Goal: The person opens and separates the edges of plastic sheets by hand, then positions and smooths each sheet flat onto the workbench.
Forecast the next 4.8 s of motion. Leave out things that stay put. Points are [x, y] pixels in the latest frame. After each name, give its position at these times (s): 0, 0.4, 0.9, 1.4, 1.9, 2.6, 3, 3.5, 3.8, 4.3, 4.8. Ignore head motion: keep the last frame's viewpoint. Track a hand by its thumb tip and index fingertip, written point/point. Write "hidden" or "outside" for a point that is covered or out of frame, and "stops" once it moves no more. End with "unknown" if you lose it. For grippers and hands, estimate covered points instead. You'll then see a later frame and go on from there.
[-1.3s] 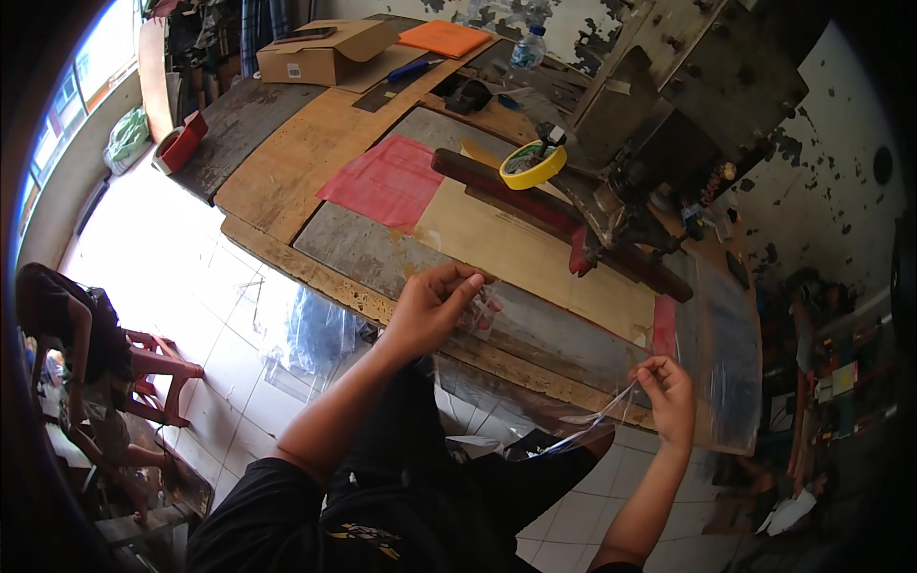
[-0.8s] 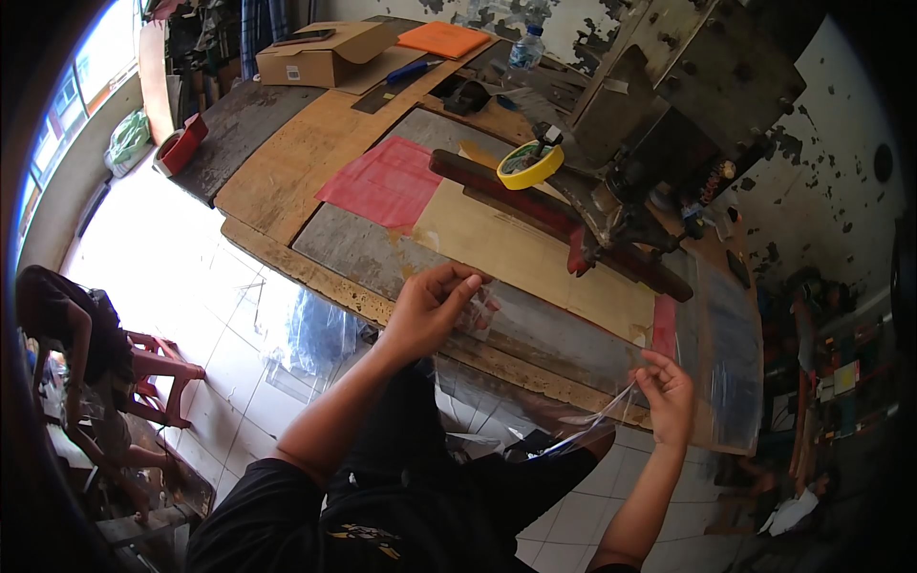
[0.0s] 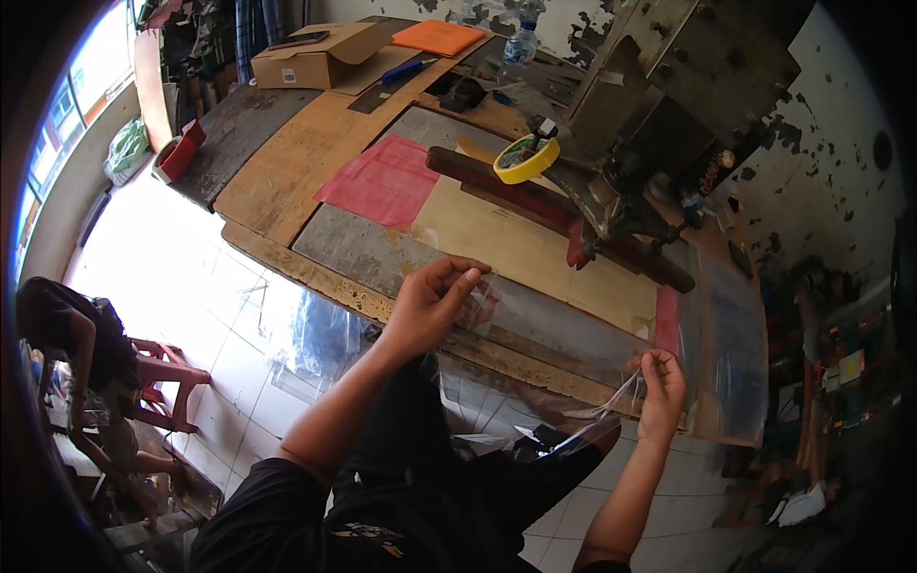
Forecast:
clear plastic sheet: [533, 370] [533, 370] [538, 370] [540, 377] [526, 400] [525, 400] [516, 395] [530, 407] [536, 358] [546, 328] [551, 327]
left hand: [475, 275]/[486, 275] [473, 276]/[483, 272] [475, 272]/[480, 269] [474, 274]/[482, 271] [445, 331]/[450, 327] [430, 346]/[435, 346] [431, 350]/[430, 348] [442, 299]/[442, 302] [486, 230]/[478, 229] [491, 226]/[482, 221] [490, 231]/[486, 226]
right hand: [646, 356]/[644, 357] [639, 356]/[640, 354] [639, 361]/[639, 354] [644, 357]/[640, 356] [626, 394]/[627, 392] [607, 406]/[615, 406] [603, 408]/[609, 403] [655, 375]/[650, 374] [635, 300]/[636, 300] [631, 287]/[633, 284] [631, 297]/[631, 284]

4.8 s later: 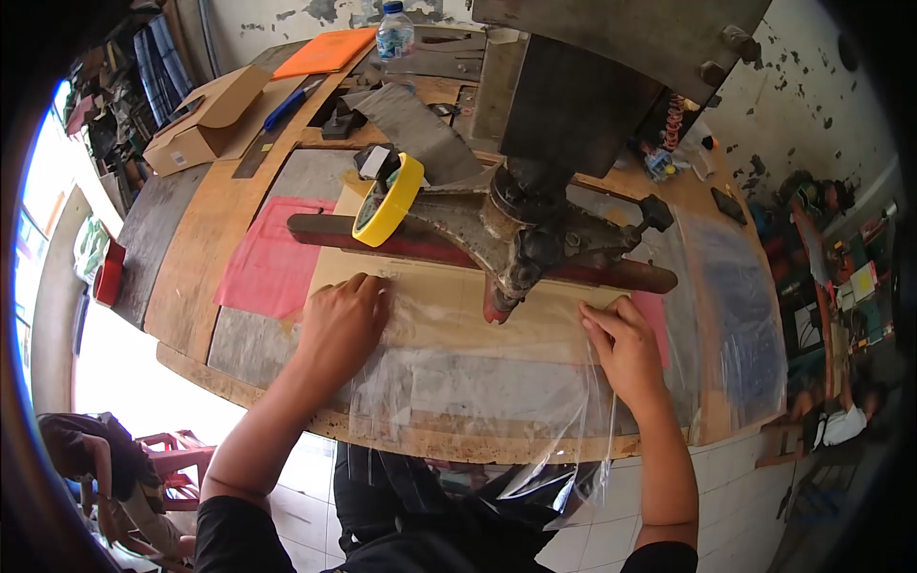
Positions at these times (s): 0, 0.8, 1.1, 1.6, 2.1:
left hand: [383, 296]/[379, 289] [392, 292]/[394, 276] stops

